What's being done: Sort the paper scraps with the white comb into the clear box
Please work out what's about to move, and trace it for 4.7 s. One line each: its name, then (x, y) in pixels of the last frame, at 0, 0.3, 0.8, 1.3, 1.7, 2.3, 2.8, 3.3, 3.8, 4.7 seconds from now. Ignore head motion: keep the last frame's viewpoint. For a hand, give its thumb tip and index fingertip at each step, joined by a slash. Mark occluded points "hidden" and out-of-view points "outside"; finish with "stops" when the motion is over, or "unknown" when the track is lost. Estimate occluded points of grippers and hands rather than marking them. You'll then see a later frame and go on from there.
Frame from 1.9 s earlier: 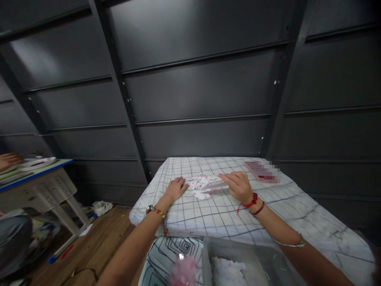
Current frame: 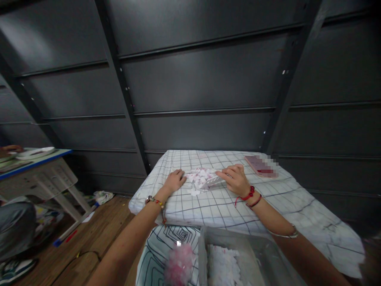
white comb: (213, 182) (212, 181) (212, 185) (212, 185) (218, 183) (223, 180) (217, 185) (219, 186) (215, 188) (228, 187)
small clump of white paper scraps: hidden hidden hidden hidden (201, 196) (201, 196) (201, 196) (202, 202) (204, 201) (207, 204)
left hand: (185, 177)/(185, 174) (185, 178)/(185, 174) (186, 177)/(185, 173) (185, 177)/(185, 173) (185, 177)/(185, 173) (185, 177)/(184, 173) (185, 177)/(185, 173) (185, 178)/(184, 173) (185, 178)/(184, 173) (183, 185)/(181, 178)
right hand: (226, 175)/(215, 174) (227, 175)/(214, 174) (226, 179)/(214, 176) (226, 180)/(214, 178) (232, 176)/(220, 173) (236, 172)/(226, 170) (230, 176)/(220, 175) (232, 178)/(220, 175) (231, 180)/(218, 178) (246, 183)/(231, 178)

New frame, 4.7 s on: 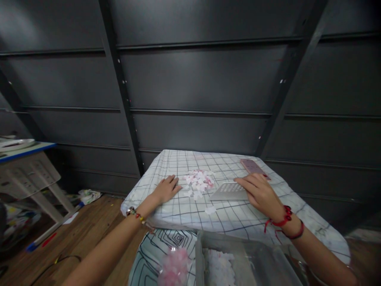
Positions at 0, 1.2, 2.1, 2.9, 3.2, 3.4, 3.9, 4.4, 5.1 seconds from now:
white comb: (229, 191) (220, 186) (217, 187) (219, 189) (221, 195) (218, 196) (223, 203) (236, 220) (202, 183)
small clump of white paper scraps: (210, 209) (210, 209) (210, 209) (210, 209) (210, 209) (208, 210) (210, 214) (222, 236) hidden
left hand: (180, 187)/(178, 180) (174, 193)/(172, 185) (174, 193)/(172, 185) (173, 193)/(173, 185) (173, 193)/(174, 186) (175, 197)/(179, 193) (177, 206)/(179, 191) stops
right hand: (247, 188)/(232, 182) (237, 183)/(224, 178) (233, 182)/(221, 179) (237, 186)/(223, 182) (238, 190)/(225, 188) (237, 192)/(222, 189) (242, 198)/(227, 197) (257, 212)/(243, 214) (210, 178)/(207, 180)

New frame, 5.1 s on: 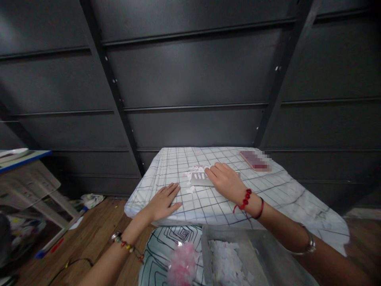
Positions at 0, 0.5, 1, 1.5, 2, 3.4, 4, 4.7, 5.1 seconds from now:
white comb: (204, 179) (212, 182) (212, 181) (211, 185) (203, 180) (218, 195) (221, 184) (205, 183) (210, 185)
right hand: (211, 173)/(208, 176) (224, 177)/(215, 176) (226, 175)/(217, 176) (228, 178)/(216, 176) (215, 174)/(207, 175) (238, 186)/(225, 189) (241, 179)/(226, 178) (215, 177)/(208, 179) (224, 179)/(214, 181)

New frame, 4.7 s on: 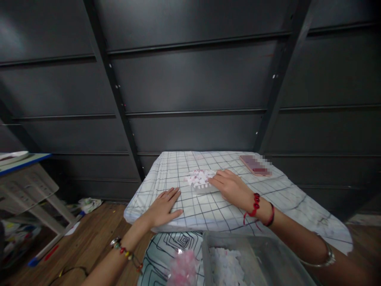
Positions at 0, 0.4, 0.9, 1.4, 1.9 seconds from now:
white comb: (206, 188) (211, 189) (225, 200) (239, 207) (227, 181)
right hand: (216, 182)/(209, 184) (224, 184)/(214, 186) (245, 191)/(232, 194) (260, 195)/(246, 199) (247, 178)/(233, 174)

